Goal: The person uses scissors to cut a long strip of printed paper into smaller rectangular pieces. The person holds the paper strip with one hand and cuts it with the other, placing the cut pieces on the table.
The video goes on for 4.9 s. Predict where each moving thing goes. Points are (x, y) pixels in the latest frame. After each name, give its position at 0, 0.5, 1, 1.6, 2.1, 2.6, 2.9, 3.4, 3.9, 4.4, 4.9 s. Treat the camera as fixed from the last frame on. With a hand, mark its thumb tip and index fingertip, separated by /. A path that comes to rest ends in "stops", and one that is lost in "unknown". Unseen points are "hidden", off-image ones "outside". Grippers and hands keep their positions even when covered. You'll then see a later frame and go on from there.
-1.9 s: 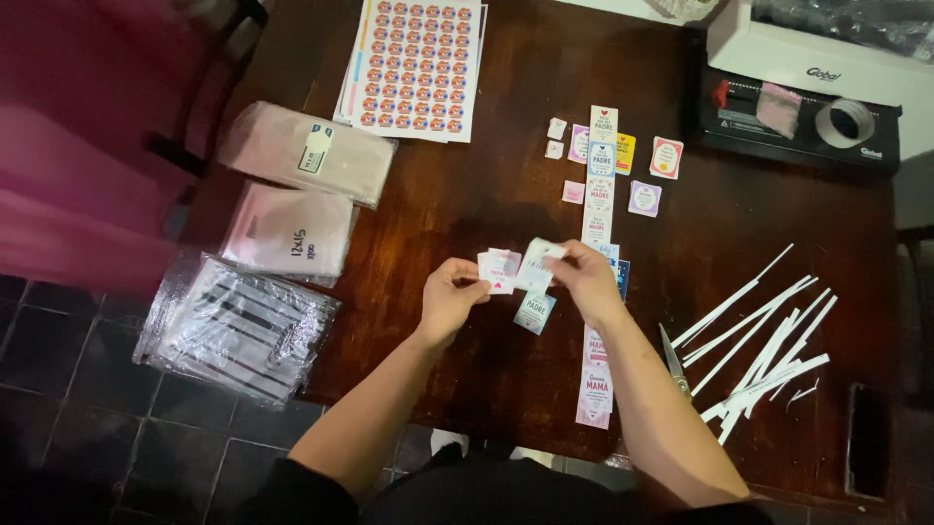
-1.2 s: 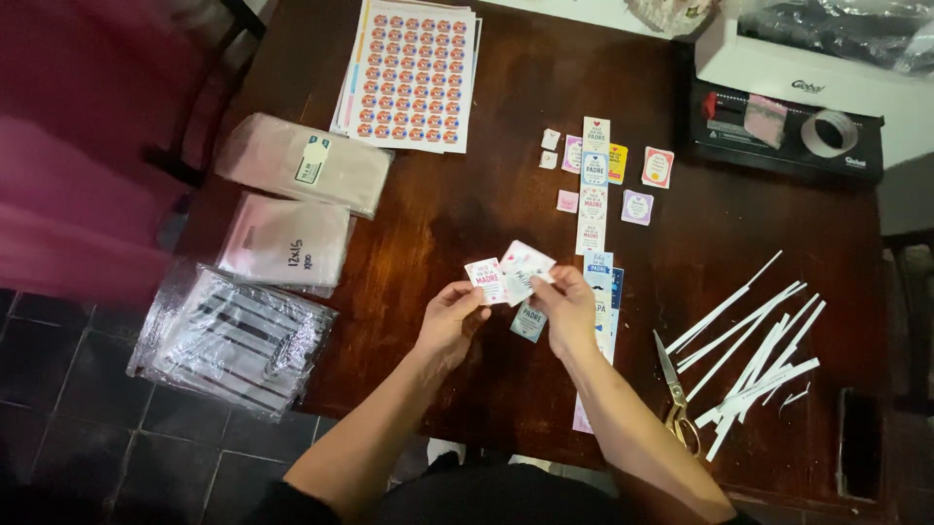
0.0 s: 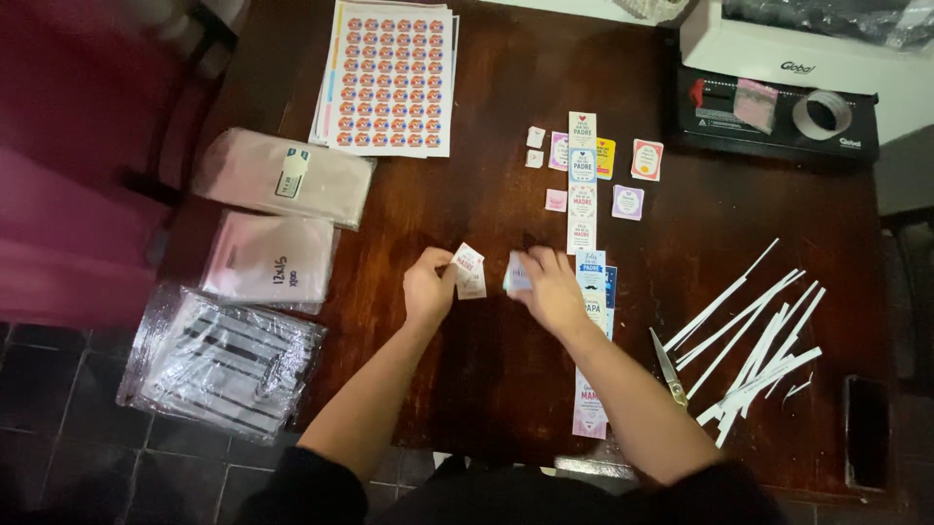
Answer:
small white and blue Padre cards: (520, 273) (517, 253) (519, 271) stops
long printed Padre/Madre paper strip: (582, 182) (582, 182) (582, 182) (591, 165) (660, 248) (612, 353) (562, 357) (593, 365) (592, 374) (613, 374) (669, 391)
gold-handled scissors: (674, 385) (674, 385) (674, 385) (674, 385) (674, 385) (674, 385) (664, 388) (651, 392) (653, 394) (694, 381) (863, 390)
left hand: (454, 263)/(449, 259) (452, 265)/(444, 265) (460, 264)/(451, 269) (471, 283)/(467, 234) (574, 334)/(575, 306) (531, 392)/(553, 362) (584, 358)/(590, 355) (606, 362)/(615, 351) (606, 369)/(618, 356) (626, 368)/(639, 357) (683, 393)/(698, 382)
right hand: (513, 296)/(518, 252) (513, 296)/(521, 264) (555, 291)/(580, 272) (575, 215)/(590, 212) (587, 286)/(591, 274) (693, 341)/(691, 332) (653, 398)/(654, 383) (656, 442)/(674, 430) (647, 442)/(667, 438) (690, 444)/(688, 445) (771, 426)/(777, 431)

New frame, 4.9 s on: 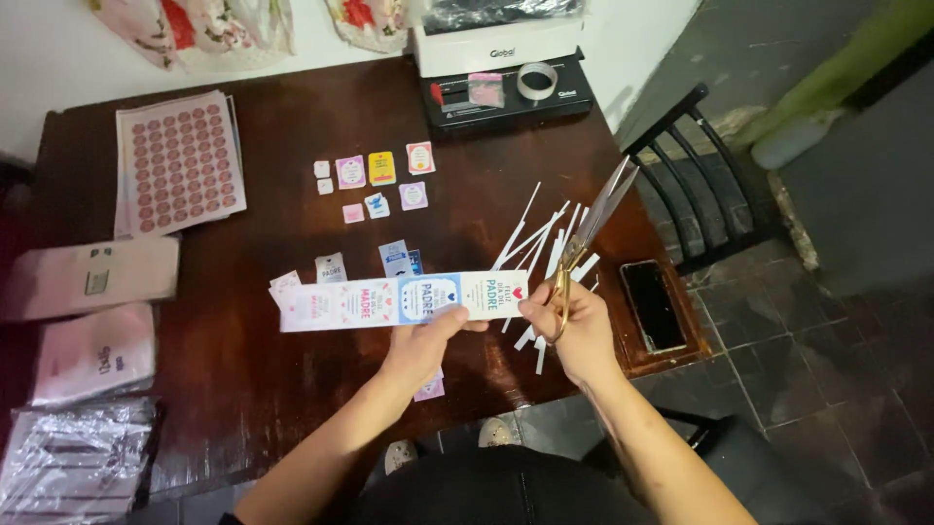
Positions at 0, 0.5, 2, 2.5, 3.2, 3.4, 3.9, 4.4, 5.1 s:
long printed Padre/Madre paper strip: (398, 300) (402, 271) (411, 284) (417, 283) (441, 279) (445, 278) (469, 243) (488, 211) (452, 190)
gold-handled scissors: (572, 252) (539, 338) (538, 343) (541, 340) (557, 345) (561, 345) (597, 285) (518, 260) (525, 354)
left hand: (461, 310)/(472, 297) (497, 273)/(501, 263) (503, 280)/(512, 273) (507, 278)/(515, 271) (530, 283)/(535, 273) (533, 284)/(538, 275) (531, 294)/(537, 284) (486, 309)/(482, 273) (474, 290)/(459, 234)
right hand: (524, 306)/(534, 309) (538, 393)/(537, 392) (531, 395)/(542, 401) (528, 392)/(542, 401) (543, 392)/(554, 407) (546, 392)/(555, 407) (566, 333)/(569, 340) (503, 316)/(509, 320) (526, 433)/(529, 412)

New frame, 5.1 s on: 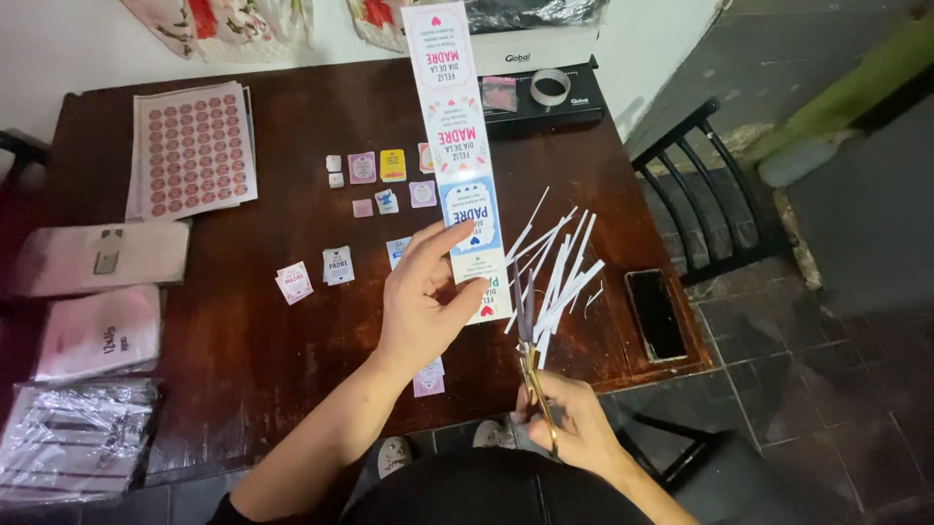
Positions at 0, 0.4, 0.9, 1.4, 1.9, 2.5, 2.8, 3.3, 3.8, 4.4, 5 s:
long printed Padre/Madre paper strip: (466, 181) (464, 184) (467, 185) (475, 186) (483, 195) (483, 194) (504, 218) (507, 220) (499, 225) (508, 270) (511, 278)
left hand: (481, 284)/(469, 226) (482, 287)/(470, 230) (483, 288)/(472, 232) (491, 289)/(480, 233) (496, 299)/(486, 242) (494, 300)/(486, 240) (510, 319)/(503, 261) (511, 321)/(506, 263) (509, 318)/(502, 257) (501, 289)/(507, 246) (505, 299)/(510, 257)
right hand: (525, 431)/(527, 411) (525, 430)/(529, 414) (517, 425)/(528, 413) (514, 420)/(529, 419) (521, 421)/(531, 413) (557, 417)/(530, 416) (529, 400)/(530, 395) (523, 395)/(534, 399) (517, 393)/(534, 403) (541, 403)/(520, 384) (525, 390)/(534, 392)

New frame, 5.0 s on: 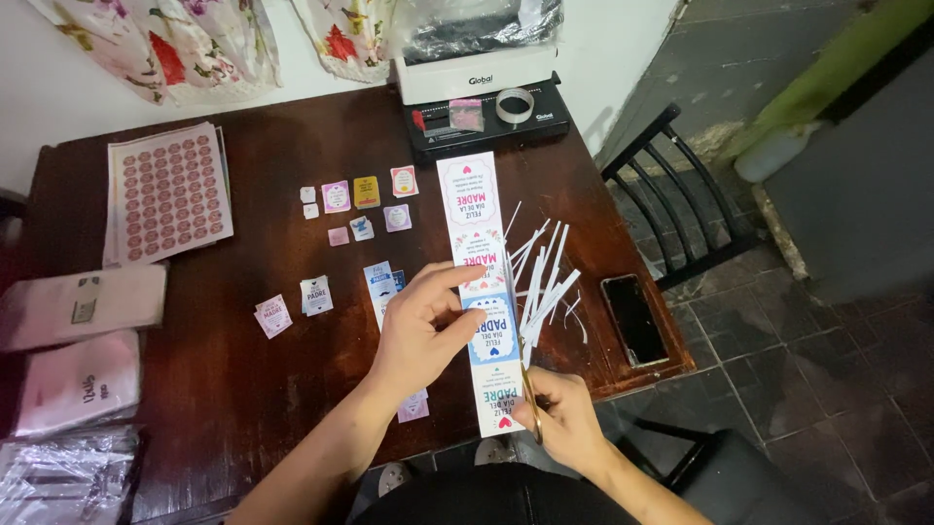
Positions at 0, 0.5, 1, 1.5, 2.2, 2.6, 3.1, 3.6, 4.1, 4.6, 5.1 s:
long printed Padre/Madre paper strip: (483, 295) (482, 296) (486, 324) (497, 329) (502, 329) (517, 340) (533, 343) (542, 326) (437, 315) (383, 279) (386, 271)
gold-handled scissors: (522, 362) (521, 360) (519, 353) (528, 349) (532, 349) (544, 326) (556, 317) (561, 304) (559, 205) (533, 203) (519, 316)
left hand: (480, 315)/(480, 274) (480, 315)/(479, 266) (473, 293)/(475, 256) (488, 299)/(488, 253) (493, 301)/(495, 255) (508, 310)/(513, 265) (523, 312)/(532, 269) (535, 299)/(543, 260) (457, 294)/(486, 287) (485, 313)/(488, 293) (479, 264)/(484, 248)
right hand: (507, 405)/(518, 406) (507, 404)/(525, 410) (510, 409)/(512, 398) (512, 392)/(520, 388) (513, 392)/(534, 396) (527, 380)/(523, 362) (537, 362)/(540, 361) (540, 342)/(545, 347) (540, 271)/(547, 266) (506, 271)/(507, 269) (518, 381)/(514, 373)

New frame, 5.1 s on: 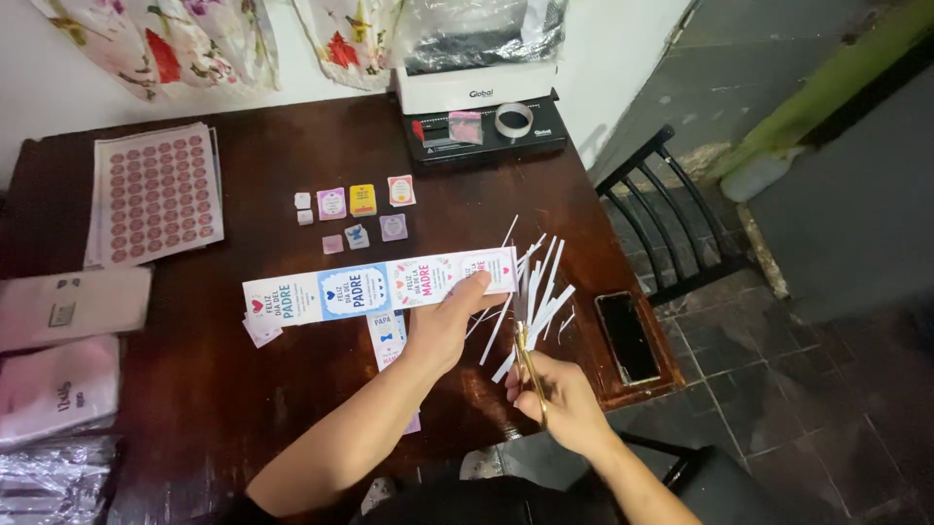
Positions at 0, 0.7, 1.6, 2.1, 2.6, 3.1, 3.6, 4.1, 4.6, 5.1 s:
long printed Padre/Madre paper strip: (388, 284) (398, 293) (406, 292) (460, 270) (474, 219) (472, 216) (473, 222) (475, 223) (472, 222) (476, 230)
gold-handled scissors: (521, 332) (531, 337) (536, 340) (558, 281) (525, 362) (520, 376) stops
left hand: (482, 278)/(487, 263) (492, 285)/(497, 272) (498, 287)/(505, 275) (507, 322)/(508, 305) (472, 298)/(470, 254) (474, 304)/(469, 255) (472, 307)/(468, 261) (474, 309)/(470, 263) (473, 308)/(468, 260) (476, 321)/(473, 271)
right hand: (522, 399)/(515, 388) (528, 398)/(527, 396) (520, 391)/(530, 400) (532, 332)/(536, 337) (519, 418)/(524, 414) (524, 440)/(522, 434) (521, 443)/(522, 434) (513, 441)/(522, 435) (510, 436)/(523, 440) (512, 446)/(525, 441)

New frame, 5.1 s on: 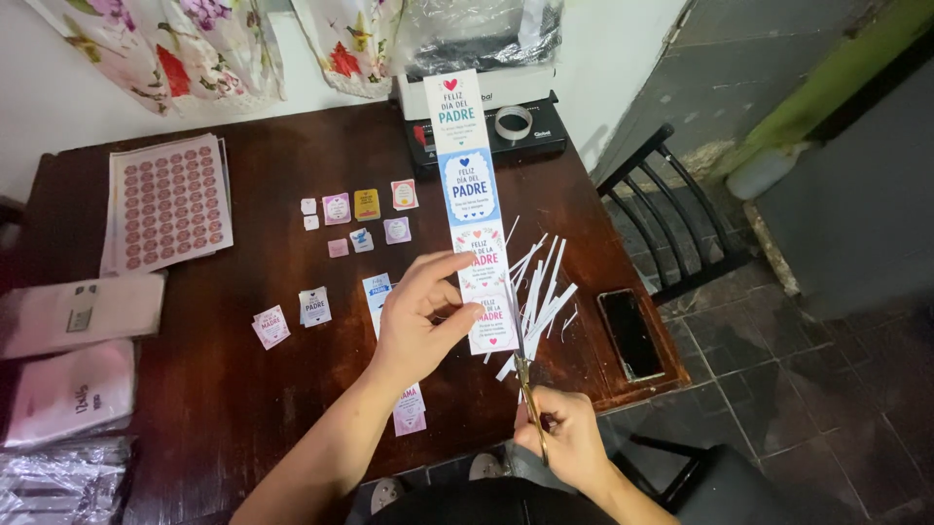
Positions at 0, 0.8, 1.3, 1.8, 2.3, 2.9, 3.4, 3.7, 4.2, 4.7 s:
long printed Padre/Madre paper strip: (474, 222) (497, 247) (508, 271) (502, 269) (498, 272) (494, 308) (499, 318) (502, 320) (500, 321) (514, 342)
gold-handled scissors: (522, 366) (539, 343) (536, 334) (530, 336) (528, 345) (525, 351) (528, 349) (529, 352) (526, 346) (541, 333)
left hand: (476, 311)/(472, 261) (488, 332)/(487, 277) (493, 355)/(493, 277) (489, 353)/(486, 279) (492, 356)/(485, 274) (478, 303)/(482, 251) (484, 315)/(486, 257) (486, 317)/(486, 259) (485, 316)/(485, 259) (499, 337)/(507, 277)
right hand: (514, 435)/(527, 431) (520, 401)/(533, 403) (534, 392)/(505, 360) (518, 392)/(505, 367) (506, 387)/(514, 388) (510, 397)/(511, 392) (510, 404)/(509, 388) (506, 400)/(510, 391) (506, 396)/(530, 403) (522, 392)/(515, 371)

